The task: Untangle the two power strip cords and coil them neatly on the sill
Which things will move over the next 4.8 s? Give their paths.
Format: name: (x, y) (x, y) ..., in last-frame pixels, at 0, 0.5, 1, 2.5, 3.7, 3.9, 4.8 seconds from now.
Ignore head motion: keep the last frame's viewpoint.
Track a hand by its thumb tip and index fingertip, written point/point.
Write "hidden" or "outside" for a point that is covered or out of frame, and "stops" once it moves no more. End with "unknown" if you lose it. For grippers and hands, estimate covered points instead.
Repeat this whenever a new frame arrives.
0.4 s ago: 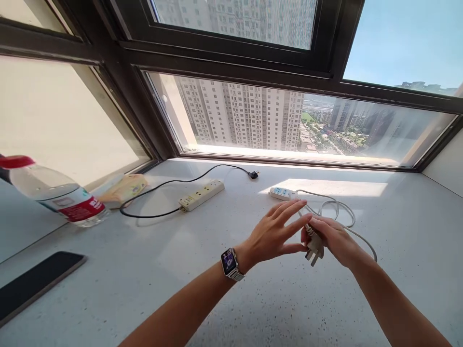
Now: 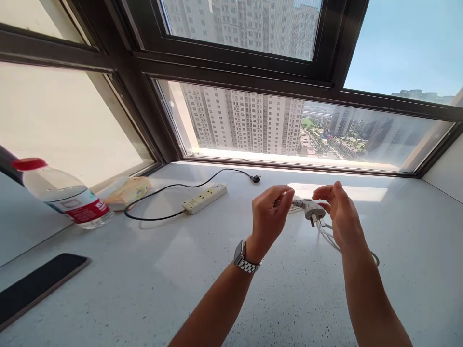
white power strip with grey cord: (298, 202) (284, 198) (285, 198) (285, 199) (305, 217) (320, 234) (299, 246)
left hand: (296, 193)/(296, 198) (161, 164)/(184, 190) unknown
right hand: (336, 181)/(311, 194) (269, 240)/(271, 248) (325, 200)/(339, 217) (282, 217)/(292, 229) (391, 183)/(400, 202) (379, 207)/(391, 234) (347, 319)/(351, 327)

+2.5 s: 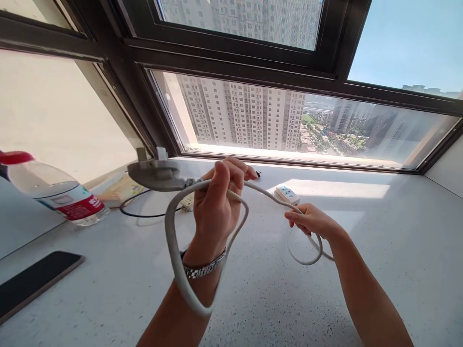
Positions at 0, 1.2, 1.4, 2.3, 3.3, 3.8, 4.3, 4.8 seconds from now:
white power strip with grey cord: (287, 196) (308, 215) (324, 233) (301, 245) (288, 280) (354, 255) (366, 223) (341, 241)
left hand: (226, 164)/(240, 194) (103, 138)/(140, 187) (246, 168)/(241, 195) (310, 202)/(301, 214) (193, 148)/(227, 180) (77, 171)/(111, 186) (116, 146)/(145, 174) (287, 182)/(276, 202)
right hand: (283, 214)/(293, 226) (398, 179)/(406, 199) (387, 204)/(399, 232) (358, 328)/(360, 334) (306, 233)/(310, 235) (337, 188)/(344, 197) (341, 209)/(367, 226) (354, 285)/(362, 285)

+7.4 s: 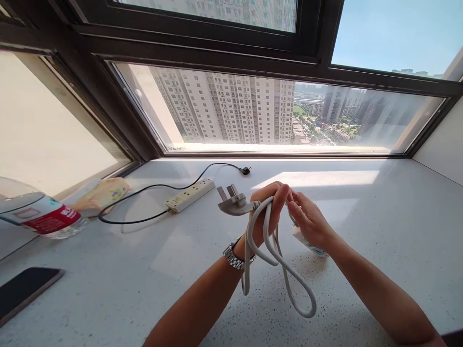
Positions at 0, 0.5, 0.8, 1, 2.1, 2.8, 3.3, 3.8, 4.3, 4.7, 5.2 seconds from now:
white power strip with grey cord: (310, 241) hidden (271, 232) (272, 230) (286, 233) (342, 209) (374, 178) (349, 215) (372, 203) (392, 204) (398, 246)
left hand: (287, 186)/(286, 209) (266, 168)/(256, 188) (273, 175)/(264, 189) (271, 174)/(262, 181) (270, 208)/(274, 198) (293, 191)/(287, 204) (299, 220)/(298, 217) (279, 246)/(281, 243) (280, 249)/(281, 245) (203, 206)/(198, 200) (211, 179)/(198, 181)
right hand: (288, 202)/(283, 207) (313, 207)/(268, 242) (273, 276)/(251, 256) (283, 274)/(271, 261) (285, 245)/(293, 231) (337, 202)/(340, 207) (370, 177)/(367, 165) (338, 222)/(338, 203) (360, 196)/(367, 190) (371, 201)/(387, 194) (333, 210)/(337, 201)

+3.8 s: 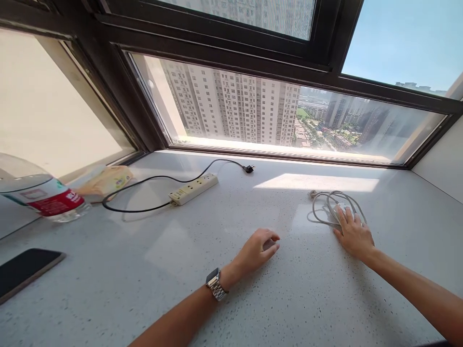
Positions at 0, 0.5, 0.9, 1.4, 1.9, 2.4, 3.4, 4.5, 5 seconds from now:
cream power strip with black cord: (194, 189) (194, 189) (194, 189) (194, 189) (199, 191) (211, 206) (250, 203) (248, 207) (270, 205)
white power strip with grey cord: (349, 221) (370, 211) (390, 213) (396, 254) stops
left hand: (278, 246)/(279, 244) (279, 249)/(280, 246) (205, 202)/(200, 195) (214, 175)/(201, 176) (267, 200)/(266, 207) (279, 192)/(290, 206) (121, 136)/(129, 172) (105, 142)/(163, 176) unknown
right hand: (337, 227)/(337, 209) (359, 203)/(366, 198) (369, 209)/(385, 204) (332, 215)/(336, 206) (297, 189)/(287, 195) (294, 189)/(295, 190) (335, 184)/(335, 189) (279, 226)/(286, 225) (296, 199)/(293, 205)

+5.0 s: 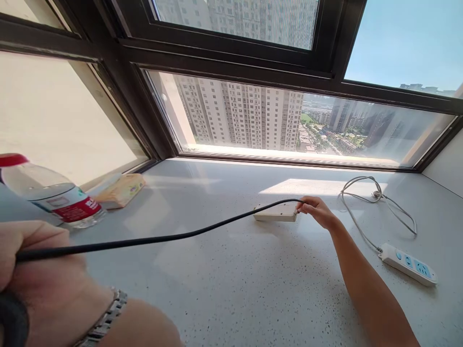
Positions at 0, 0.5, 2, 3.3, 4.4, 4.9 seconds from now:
cream power strip with black cord: (276, 211) (306, 224) (320, 226) (305, 258) (298, 250) (292, 247)
right hand: (302, 205)/(299, 211) (313, 201)/(309, 209) (314, 213)/(313, 220) (346, 186)/(324, 194) (288, 206)/(279, 221) (290, 208)/(274, 225)

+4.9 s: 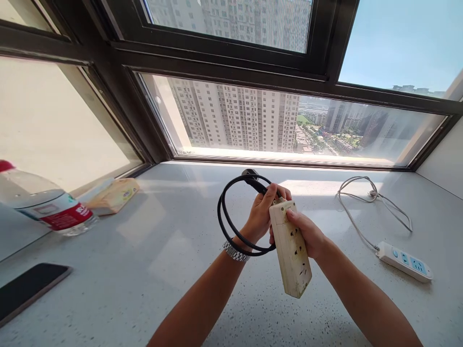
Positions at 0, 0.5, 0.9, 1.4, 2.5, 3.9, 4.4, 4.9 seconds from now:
cream power strip with black cord: (290, 248) (321, 213) (341, 205) (348, 205) (349, 204) (349, 204) (350, 207) (358, 211)
white power strip with grey cord: (405, 262) (405, 262) (405, 262) hidden (374, 256) (378, 265) stops
left hand: (276, 183)/(285, 201) (280, 207)/(277, 213) (280, 208)/(278, 216) (285, 213)/(279, 219) (286, 214)/(279, 221) (273, 218)/(265, 232) stops
right hand: (287, 209)/(272, 227) (326, 194)/(320, 200) (345, 191)/(347, 197) (356, 193)/(362, 196) (361, 223)/(367, 230) (376, 228)/(379, 228) (346, 189)/(354, 189) (348, 199)/(352, 194)

